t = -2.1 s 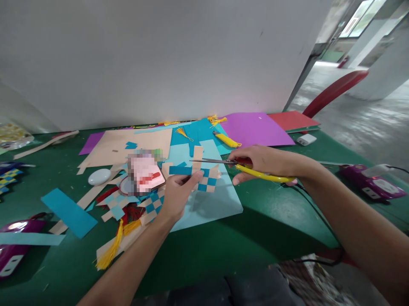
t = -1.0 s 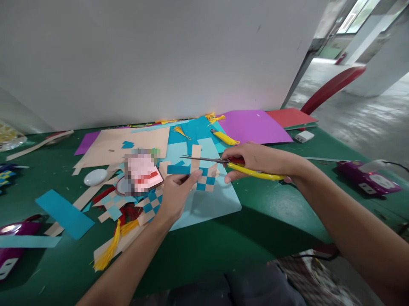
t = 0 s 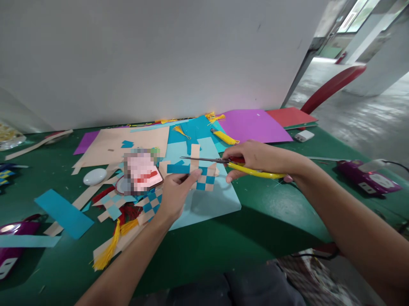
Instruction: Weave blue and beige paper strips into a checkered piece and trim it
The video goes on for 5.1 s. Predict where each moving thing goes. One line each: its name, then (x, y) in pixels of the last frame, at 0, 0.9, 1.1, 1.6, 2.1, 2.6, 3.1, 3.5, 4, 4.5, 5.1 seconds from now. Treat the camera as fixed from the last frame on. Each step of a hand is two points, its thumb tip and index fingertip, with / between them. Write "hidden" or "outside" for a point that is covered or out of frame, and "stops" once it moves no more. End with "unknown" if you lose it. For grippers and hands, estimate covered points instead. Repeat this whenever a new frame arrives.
scissors with yellow and red handles: (239, 166) (214, 162) (216, 158) (229, 150) (270, 159) (242, 163) (239, 163) (238, 162) (251, 171) (268, 205) (272, 210)
blue and beige checkered woven piece: (203, 176) (211, 192) (202, 180) (201, 176) (196, 175) (195, 175) (195, 175) (195, 175) (187, 171) (189, 167) (212, 197)
left hand: (200, 172)/(193, 188) (212, 185)/(196, 194) (206, 176)/(196, 164) (203, 175)/(200, 174) (194, 170)/(192, 170) (194, 170)/(192, 171) (195, 170)/(193, 169) (194, 170)/(192, 169) (186, 164)/(185, 168) (184, 162)/(185, 168) (217, 187)/(214, 177)
right hand: (226, 180)/(230, 170) (206, 177)/(203, 166) (205, 173)/(207, 160) (212, 156)/(219, 147) (255, 171)/(251, 159) (229, 177)/(228, 165) (226, 177)/(227, 167) (225, 175)/(225, 164) (238, 179)/(240, 168) (270, 203)/(258, 192) (222, 190)/(223, 194)

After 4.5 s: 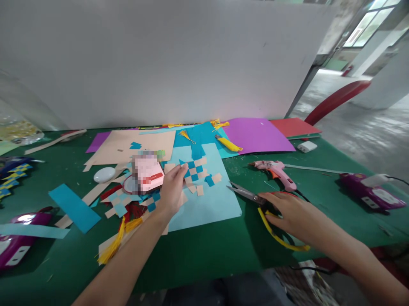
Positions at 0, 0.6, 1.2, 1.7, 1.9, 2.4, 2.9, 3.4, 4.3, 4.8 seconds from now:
blue and beige checkered woven piece: (194, 171) (215, 201) (229, 158) (228, 161) (228, 161) (230, 161) (231, 161) (229, 163) (220, 172) (221, 171)
checkered woven piece with long beige ends: (151, 201) (151, 201) (151, 201) (151, 201) (151, 201) (151, 201) (151, 201) (151, 201) (151, 201) (166, 202)
small blue and beige paper scraps: (209, 182) (209, 182) (199, 172) (212, 192) (212, 196) (215, 205) (215, 204) (195, 216) hidden hidden
left hand: (189, 165)/(190, 171) (219, 191)/(217, 181) (224, 206)/(222, 185) (215, 187)/(213, 172) (220, 214)/(220, 196) (220, 198)/(215, 178) (224, 228)/(214, 203) (235, 251)/(224, 213) (148, 260)/(151, 252) (164, 204)/(169, 190)
right hand: (270, 210)/(259, 199) (224, 194)/(225, 198) (238, 157)/(238, 165) (236, 161)/(237, 167) (236, 161)/(238, 168) (238, 161)/(239, 168) (238, 161)/(239, 168) (237, 163)/(239, 169) (229, 169)/(232, 176) (230, 169)/(232, 176)

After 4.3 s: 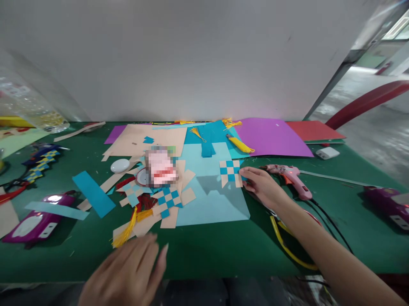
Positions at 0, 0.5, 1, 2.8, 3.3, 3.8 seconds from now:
checkered woven piece with long beige ends: (169, 201) (175, 198) (167, 192) (224, 172) stops
left hand: (157, 250)/(160, 242) (174, 199)/(179, 185) (176, 206)/(178, 197) unknown
right hand: (240, 171)/(243, 177) (242, 170)/(243, 177) (241, 170)/(244, 177) (247, 166)/(245, 162) (248, 166)/(245, 162) (238, 174)/(232, 174)

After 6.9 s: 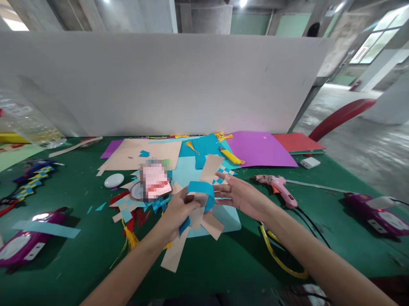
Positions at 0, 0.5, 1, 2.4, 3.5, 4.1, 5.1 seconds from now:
wide blue paper strip: (201, 192) (215, 196) (203, 160) (206, 148) hidden (200, 189) (216, 207)
long beige paper strip: (206, 180) (202, 183) (190, 173) stops
left hand: (207, 198)/(204, 189) (207, 202)/(206, 185) (197, 187)/(196, 185) (195, 140)/(193, 130) (217, 227)/(221, 218) (205, 175)/(210, 176) (224, 196)/(227, 207)
right hand: (225, 176)/(215, 172) (209, 212)/(214, 172) (207, 150)/(211, 151) unknown

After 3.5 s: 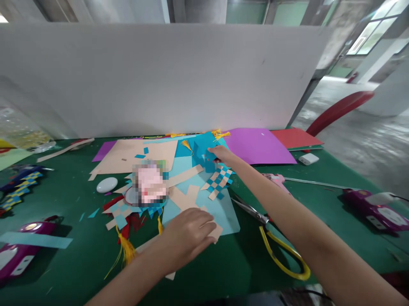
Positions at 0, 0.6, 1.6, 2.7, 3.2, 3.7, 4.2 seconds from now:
wide blue paper strip: hidden (195, 196) (213, 214) (214, 222) (213, 217) (210, 220) (208, 222)
left hand: (215, 234)/(219, 224) (201, 179)/(207, 179) (222, 201)/(226, 212) (232, 216)/(230, 215) (226, 209)/(227, 218) (226, 204)/(227, 212) (224, 200)/(224, 213)

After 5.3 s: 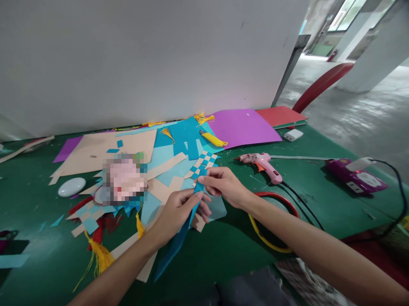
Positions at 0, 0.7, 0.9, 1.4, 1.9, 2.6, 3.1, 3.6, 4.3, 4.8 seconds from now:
wide blue paper strip: (185, 219) (185, 221) (185, 221) (184, 224) (184, 226) stops

